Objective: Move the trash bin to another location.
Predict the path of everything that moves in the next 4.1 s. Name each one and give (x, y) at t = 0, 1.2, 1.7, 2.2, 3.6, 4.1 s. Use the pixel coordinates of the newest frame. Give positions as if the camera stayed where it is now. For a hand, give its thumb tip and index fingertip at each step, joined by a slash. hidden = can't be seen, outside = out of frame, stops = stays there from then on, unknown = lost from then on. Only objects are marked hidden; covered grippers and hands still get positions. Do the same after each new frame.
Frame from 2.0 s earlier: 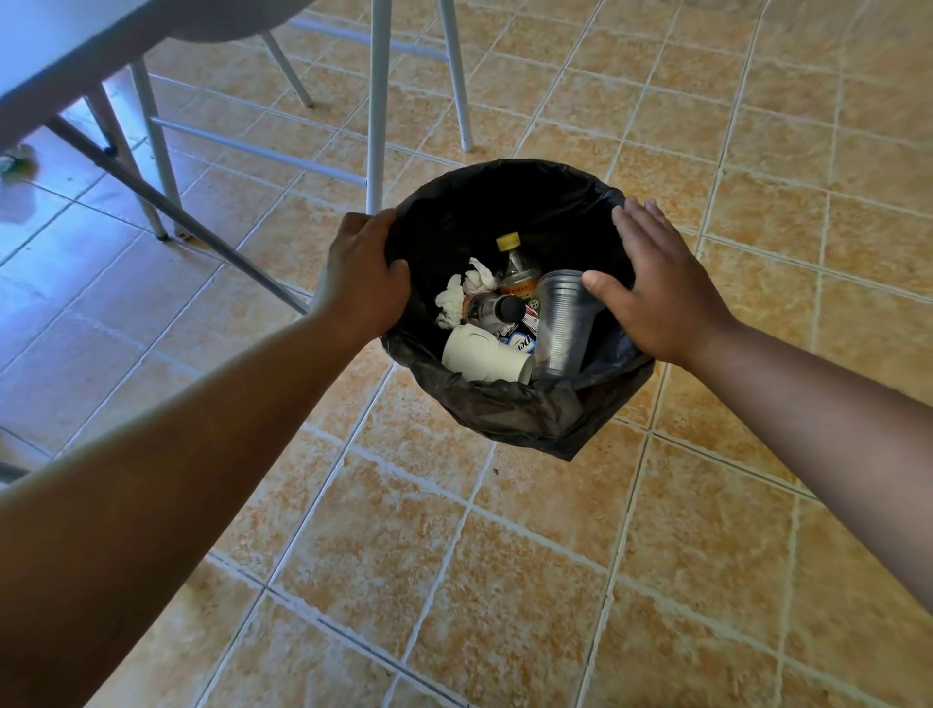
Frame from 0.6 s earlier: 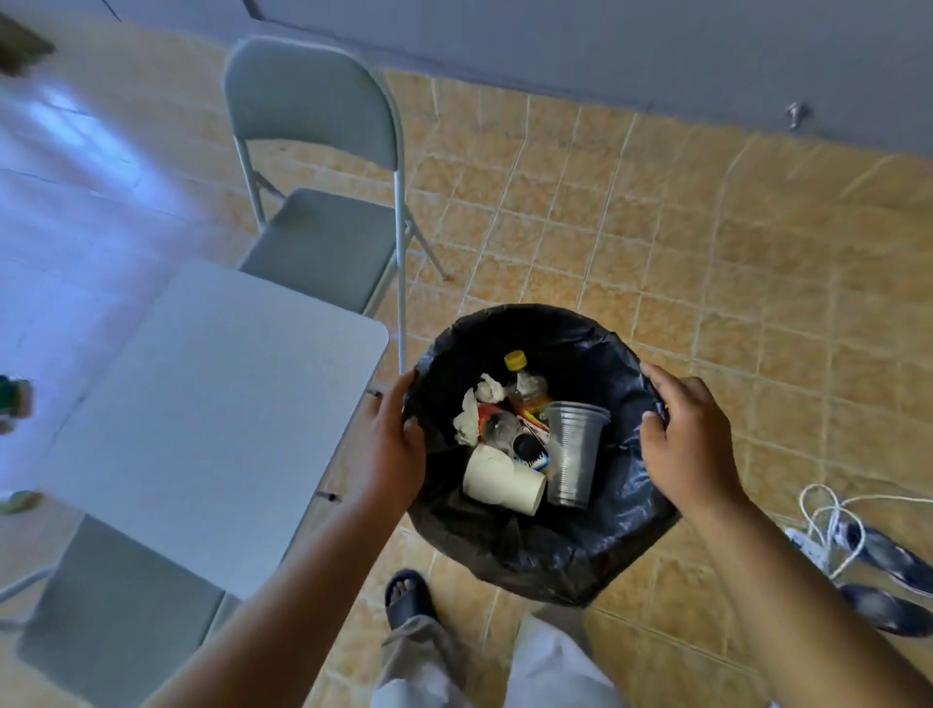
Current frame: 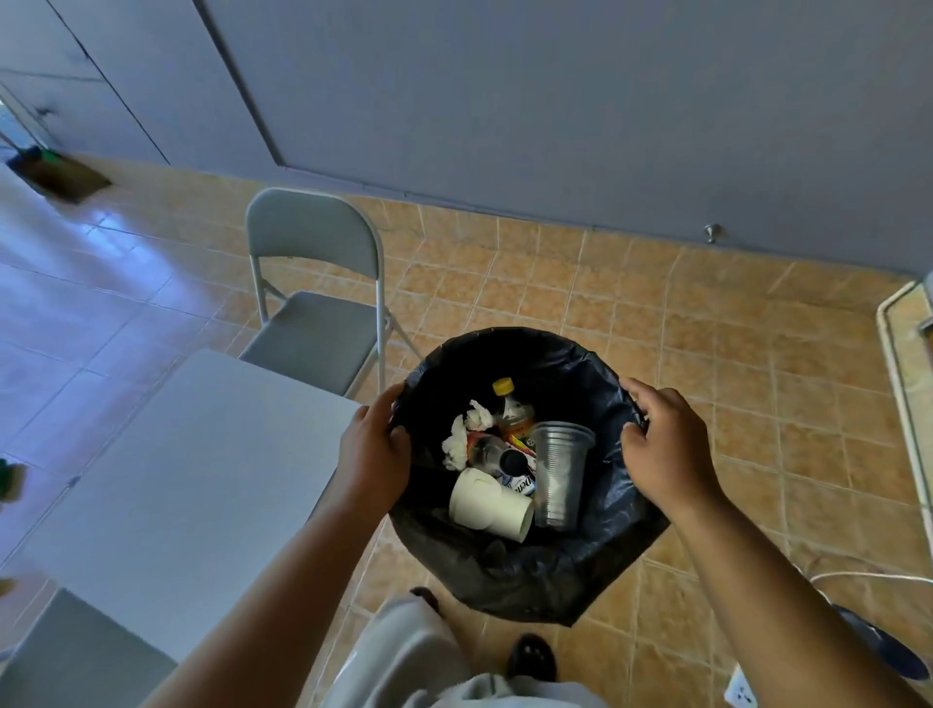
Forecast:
trash bin with black liner: (525, 472) (488, 228) (490, 154) (442, 107) (242, 80) (155, 88)
left hand: (394, 424)/(402, 383) (403, 183)/(408, 162) (413, 122)/(411, 101) (372, 82)/(367, 65) (190, 79)/(172, 73) (99, 90)/(79, 86)
right hand: (634, 423)/(624, 376) (554, 175)/(549, 150) (542, 93)/(534, 75) (478, 46)/(467, 32) (234, 32)/(213, 27) (142, 42)/(121, 38)

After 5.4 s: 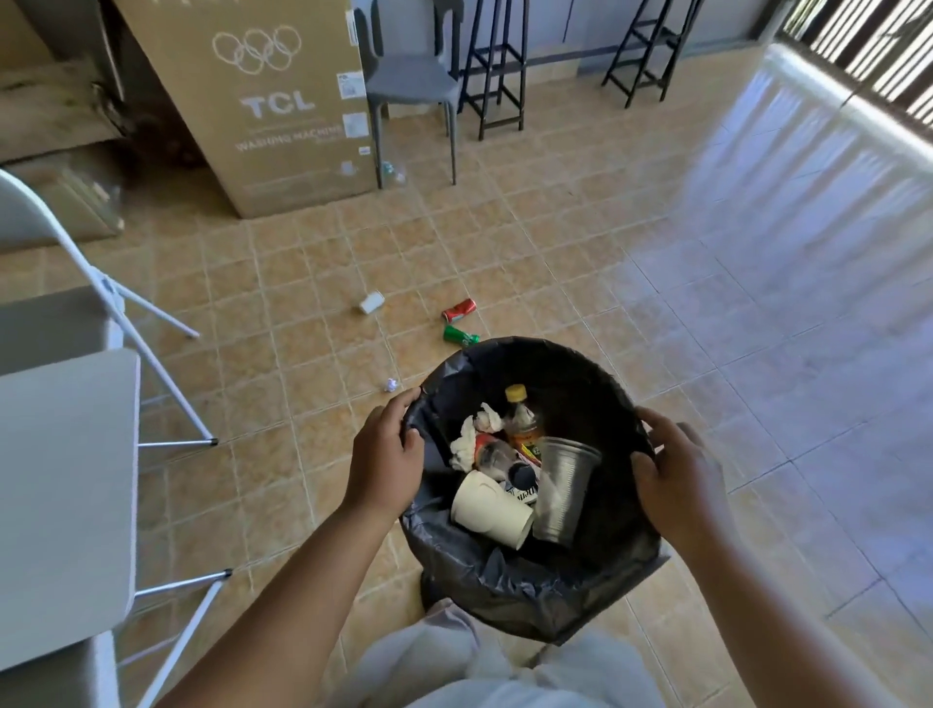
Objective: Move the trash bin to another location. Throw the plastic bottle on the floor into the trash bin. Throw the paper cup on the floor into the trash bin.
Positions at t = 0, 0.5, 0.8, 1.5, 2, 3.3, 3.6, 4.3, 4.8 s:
trash bin with black liner: (531, 486) (507, 410) (484, 418) (439, 408) (437, 410) (437, 410) (437, 410) (437, 410) (447, 413)
clear plastic bottle with green label: (386, 505) (386, 505) (386, 505) (386, 505) (386, 505) (344, 379) (406, 405) (339, 319) (339, 319)
left hand: (410, 428)/(416, 388) (424, 415)/(408, 371) (422, 432)/(403, 403) (393, 420)/(382, 400) (393, 414)/(381, 401) (340, 384)/(329, 382) (401, 390)/(393, 374) (394, 406)/(379, 387) (390, 411)/(385, 398)
right hand: (637, 454)/(632, 408) (570, 353)/(551, 326) (524, 369)/(507, 352) (470, 379)/(460, 364) (450, 384)/(447, 360) (450, 386)/(445, 362) (450, 386)/(445, 362) (457, 373)/(455, 356) (471, 370)/(465, 361)

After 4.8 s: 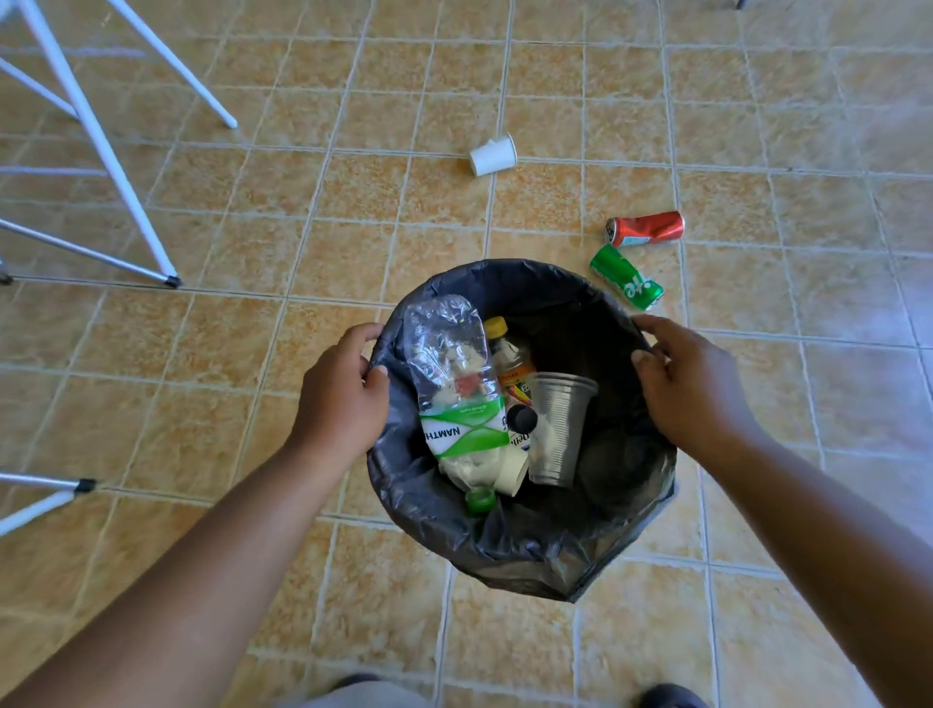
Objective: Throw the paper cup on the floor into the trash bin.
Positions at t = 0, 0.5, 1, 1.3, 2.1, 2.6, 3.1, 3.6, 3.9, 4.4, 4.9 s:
trash bin with black liner: (522, 426) outside outside outside (427, 126) (412, 146) stops
white paper cup: (493, 155) (493, 155) (493, 155) (493, 155) (493, 155) (493, 155) (493, 155) (490, 118) (488, 92) (483, 41) (421, 110)
left hand: (376, 360)/(382, 322) outside outside outside (313, 132)/(305, 98) (310, 145)/(298, 122) (351, 118)/(304, 100) (348, 118)/(304, 100) (351, 117)/(305, 101) (357, 124)/(307, 101) (361, 122)/(309, 105)
right hand: (639, 352)/(632, 320) outside unknown

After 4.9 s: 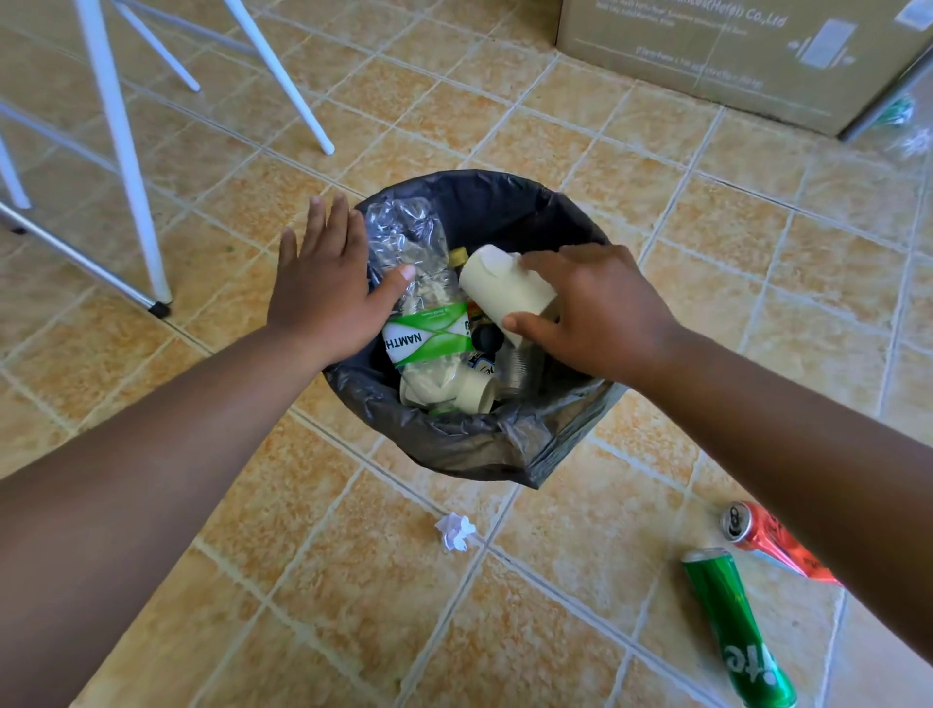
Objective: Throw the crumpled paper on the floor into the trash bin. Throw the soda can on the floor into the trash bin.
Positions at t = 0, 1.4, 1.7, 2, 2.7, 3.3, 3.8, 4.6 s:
trash bin with black liner: (474, 324) (474, 324) (474, 324) (474, 324) (555, 331) (723, 366) (754, 376) (754, 376)
white paper cup: (504, 289) (851, 393) stops
small crumpled white paper: (455, 531) (422, 599) (434, 379) (722, 441) stops
red Coca-Cola can: (778, 542) (778, 542) (778, 542) (778, 542) (778, 542) (778, 542) (778, 542) (843, 485)
left hand: (407, 268)/(352, 208) (403, 264)/(354, 208) (404, 266)/(355, 209) (404, 266)/(356, 209) (465, 274)/(431, 218) (637, 292)/(602, 228) (652, 299)/(617, 233) (655, 302)/(618, 236)
right hand: (508, 319)/(522, 255) (435, 587)/(419, 580) (462, 372)/(454, 354) (511, 360)/(505, 326) (701, 305)/(693, 235) (888, 376)/(887, 301) outside (827, 517)/(840, 473)

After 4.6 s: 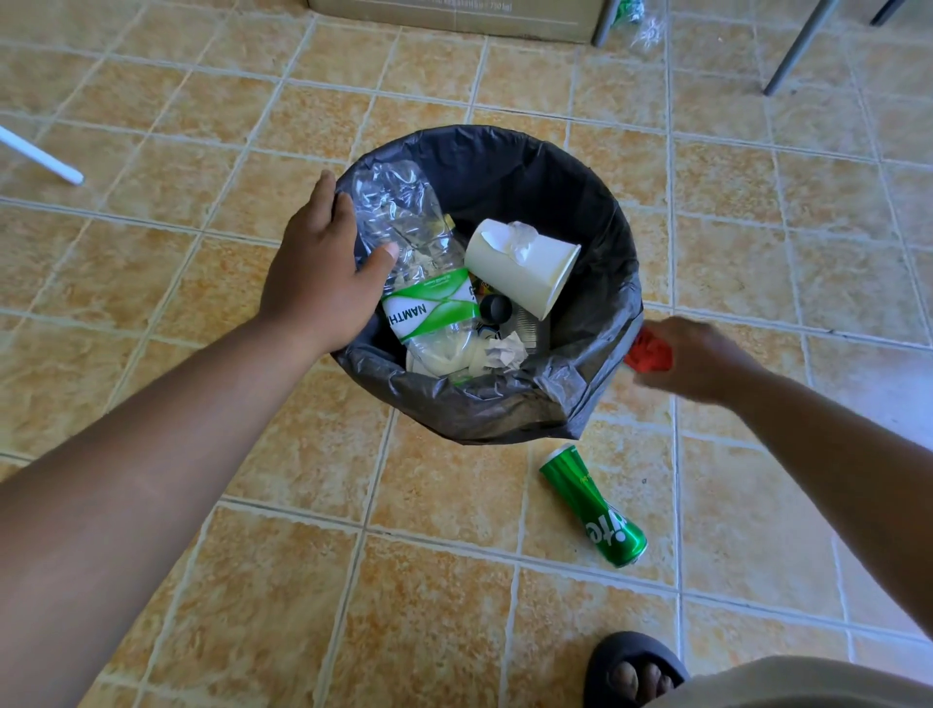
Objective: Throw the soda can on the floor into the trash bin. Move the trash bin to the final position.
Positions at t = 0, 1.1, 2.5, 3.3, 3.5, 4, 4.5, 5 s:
trash bin with black liner: (483, 283) (483, 283) (483, 283) (483, 283) (483, 283) (484, 284) (484, 284) (414, 275)
red Coca-Cola can: (649, 350) (499, 192) (508, 213) stops
green Sprite can: (593, 505) (593, 505) (479, 571) (460, 296) (482, 296) stops
left hand: (390, 241)/(340, 186) (393, 235)/(342, 183) (392, 238)/(340, 184) (386, 229)/(342, 187) (385, 229)/(343, 187) (345, 242)/(328, 182) (325, 242)/(325, 203) (151, 279)/(155, 171)
right hand: (633, 382)/(636, 341) (509, 222)/(525, 168) (499, 595)/(437, 511) (473, 296)/(471, 231) (532, 258)/(524, 211) (609, 229)/(585, 176) (616, 227)/(598, 186) (626, 215)/(597, 149)

